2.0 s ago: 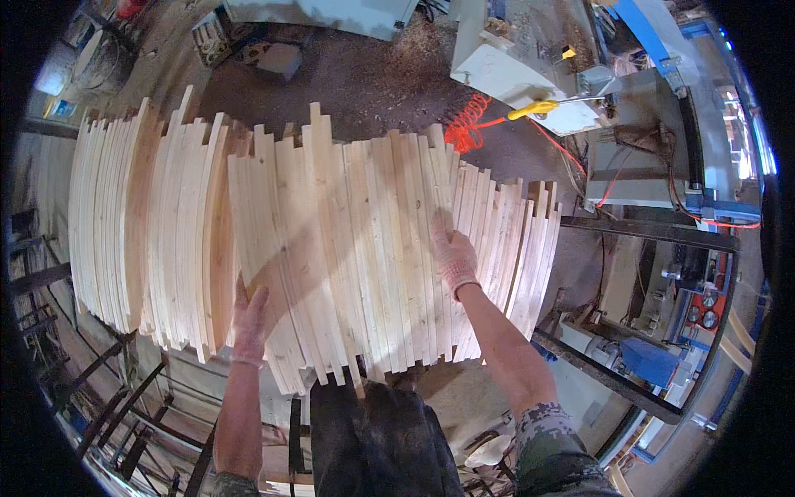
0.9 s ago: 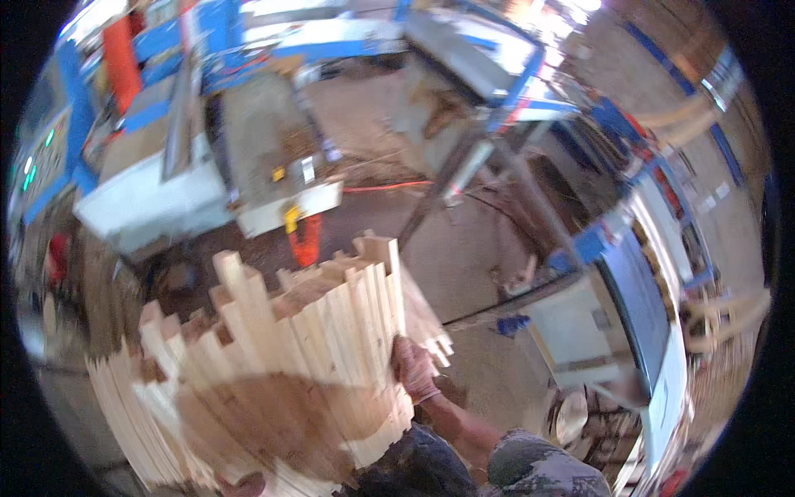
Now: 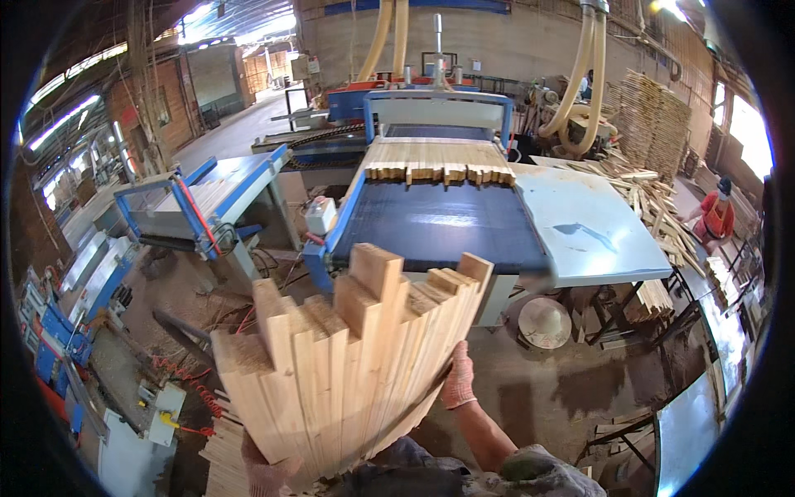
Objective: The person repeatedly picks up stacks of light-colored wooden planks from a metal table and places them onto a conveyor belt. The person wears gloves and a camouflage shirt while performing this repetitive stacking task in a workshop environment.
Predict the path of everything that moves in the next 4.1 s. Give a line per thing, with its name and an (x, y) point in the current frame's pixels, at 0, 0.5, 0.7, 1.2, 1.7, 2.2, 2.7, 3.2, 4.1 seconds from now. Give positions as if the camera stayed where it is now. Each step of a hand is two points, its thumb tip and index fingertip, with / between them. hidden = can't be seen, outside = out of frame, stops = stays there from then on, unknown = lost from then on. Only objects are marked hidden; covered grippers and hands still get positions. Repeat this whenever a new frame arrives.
bundle of light wooden planks: (348, 367) (469, 319) (469, 286) (439, 251) (421, 250) (397, 238) (409, 232) (421, 222) hidden
left hand: (294, 453)/(262, 423) (399, 365)/(386, 336) (409, 311)/(402, 294) (397, 224)/(400, 227) (378, 218)/(377, 225) (372, 224)/(361, 213) (396, 219)/(390, 213) (459, 352)/(456, 351) (552, 357)/(549, 356)
right hand: (462, 344)/(441, 346) (558, 326)/(541, 325) (557, 294)/(550, 298) (500, 235)/(503, 255) (470, 223)/(478, 231) (444, 211)/(454, 215) (463, 258)/(464, 255) (507, 387)/(507, 394) (576, 438)/(571, 442)

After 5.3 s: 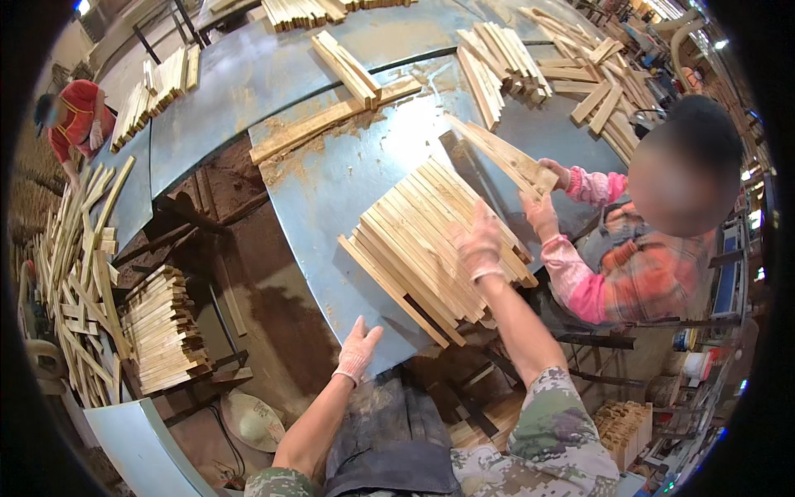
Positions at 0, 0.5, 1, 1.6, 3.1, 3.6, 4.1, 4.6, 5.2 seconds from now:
stack of light wooden planks: (429, 252) (427, 243) (429, 244) (430, 245) (382, 316) (280, 348) (209, 485) outside outside
left hand: (378, 330)/(358, 320) (398, 288)/(369, 279) (401, 292)/(369, 280) (400, 294)/(366, 279) (330, 329)/(310, 314) (237, 397)/(213, 383) outside outside outside
right hand: (453, 224)/(475, 202) (464, 188)/(475, 193) (465, 189)/(481, 186) (479, 176)/(480, 188) (431, 265)/(420, 269) (320, 247)/(313, 260) (154, 430)/(165, 432) (177, 492)/(177, 484) (156, 479)/(156, 470)

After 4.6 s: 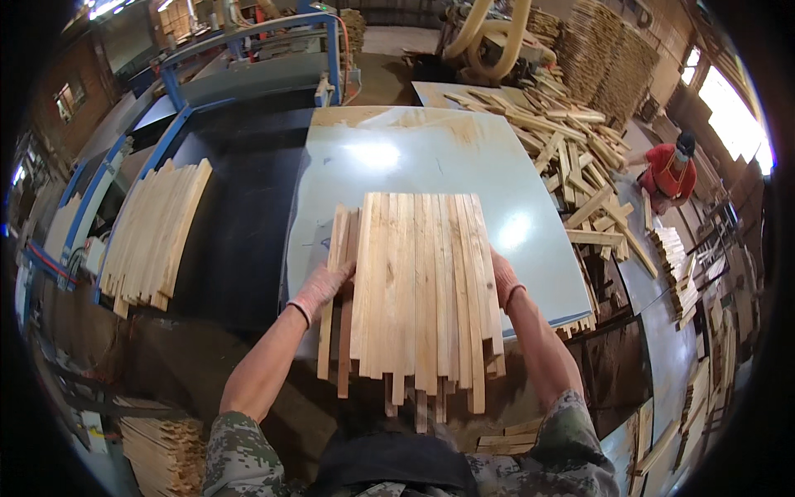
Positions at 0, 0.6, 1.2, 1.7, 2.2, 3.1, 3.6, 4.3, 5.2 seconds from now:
stack of light wooden planks: (419, 292) (402, 234) (412, 219) (297, 210) (248, 232) (227, 225) stops
small bunch of wooden planks: hidden hidden hidden (408, 238) (408, 238) (375, 223) (368, 215) (295, 208) (277, 212)
left hand: (358, 261)/(356, 267) (350, 193)/(331, 200) (377, 203)/(363, 191) (248, 216)/(249, 194) (219, 231)/(197, 206) (350, 199)/(346, 186) (353, 214)/(337, 184) (293, 236)/(278, 209) (283, 238)/(279, 214)
right hand: (471, 250)/(467, 247) (461, 201)/(466, 207) (449, 192)/(469, 209) (318, 183)/(344, 194) (252, 213)/(270, 223) (375, 331)/(413, 307) (362, 308)/(394, 279) (299, 215)/(325, 189) (371, 211)/(395, 185)

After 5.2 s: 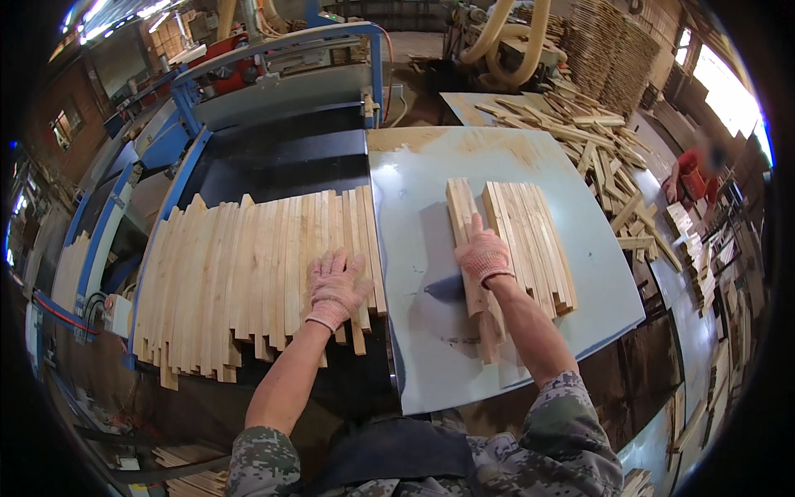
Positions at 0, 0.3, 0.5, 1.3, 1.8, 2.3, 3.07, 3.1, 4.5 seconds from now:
small stack of wooden planks: (528, 248) (519, 254) (519, 256) (503, 249) (517, 275) (517, 275) (517, 275) (517, 275) (450, 295)
left hand: (370, 285)/(358, 256) (368, 283)/(356, 257) (370, 282)/(358, 253) (313, 291)/(291, 259) (135, 314)/(107, 311) (121, 323)/(109, 317) (318, 426)/(334, 412) (324, 426)/(340, 411) (417, 330)/(386, 303)
right hand: (463, 248)/(481, 218) (457, 251)/(470, 221) (378, 257)/(397, 244) (468, 248)/(468, 240) (496, 251)/(499, 223) (501, 268)/(509, 244) (484, 299)/(495, 266) (483, 299)/(494, 265) (487, 278)/(499, 282)

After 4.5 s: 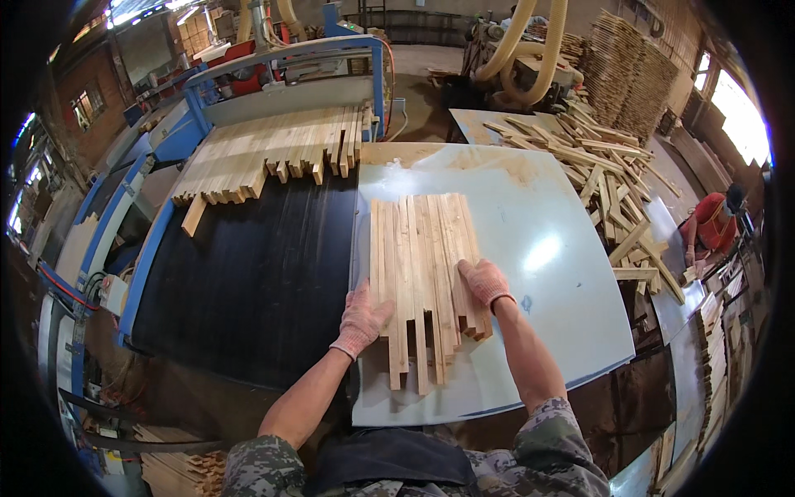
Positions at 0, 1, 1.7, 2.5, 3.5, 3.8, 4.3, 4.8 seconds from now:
left hand: (393, 305)/(368, 279) (363, 447)/(376, 455) (384, 415)/(376, 411) (545, 485)/(540, 484) outside outside (597, 492)/(600, 481) outside/(607, 493)
right hand: (462, 263)/(477, 272) (486, 430)/(479, 425) outside outside outside unknown

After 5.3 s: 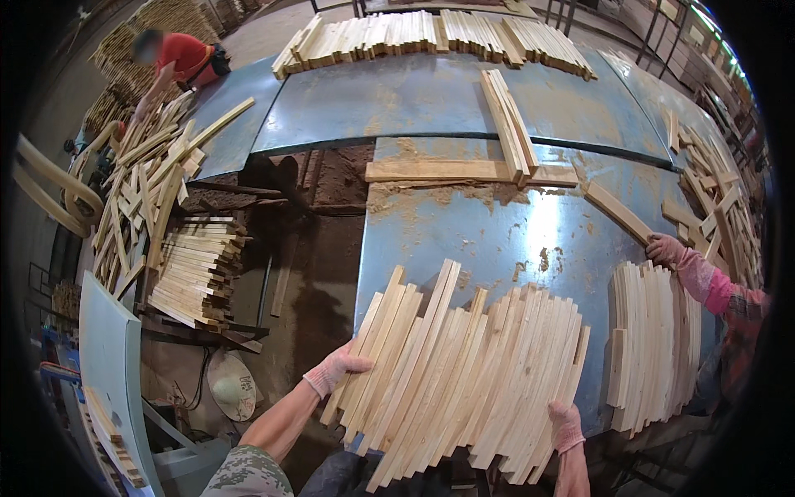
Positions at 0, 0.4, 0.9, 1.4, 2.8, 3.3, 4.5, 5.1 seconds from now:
row of light wooden planks: (460, 373) (373, 394) (136, 393) (113, 390) (97, 377) (114, 462) (133, 491) (126, 484)
left hand: (372, 365)/(380, 339) (262, 401)/(271, 366) (115, 422)/(112, 393) (119, 432)/(120, 419) (116, 463)/(119, 474) unknown
right hand: (552, 402)/(551, 393) (511, 405)/(518, 408) (202, 341)/(216, 337) (118, 322)/(128, 318) (99, 318)/(105, 320) (100, 423)/(107, 420) (119, 463)/(123, 458) (118, 465)/(119, 455)

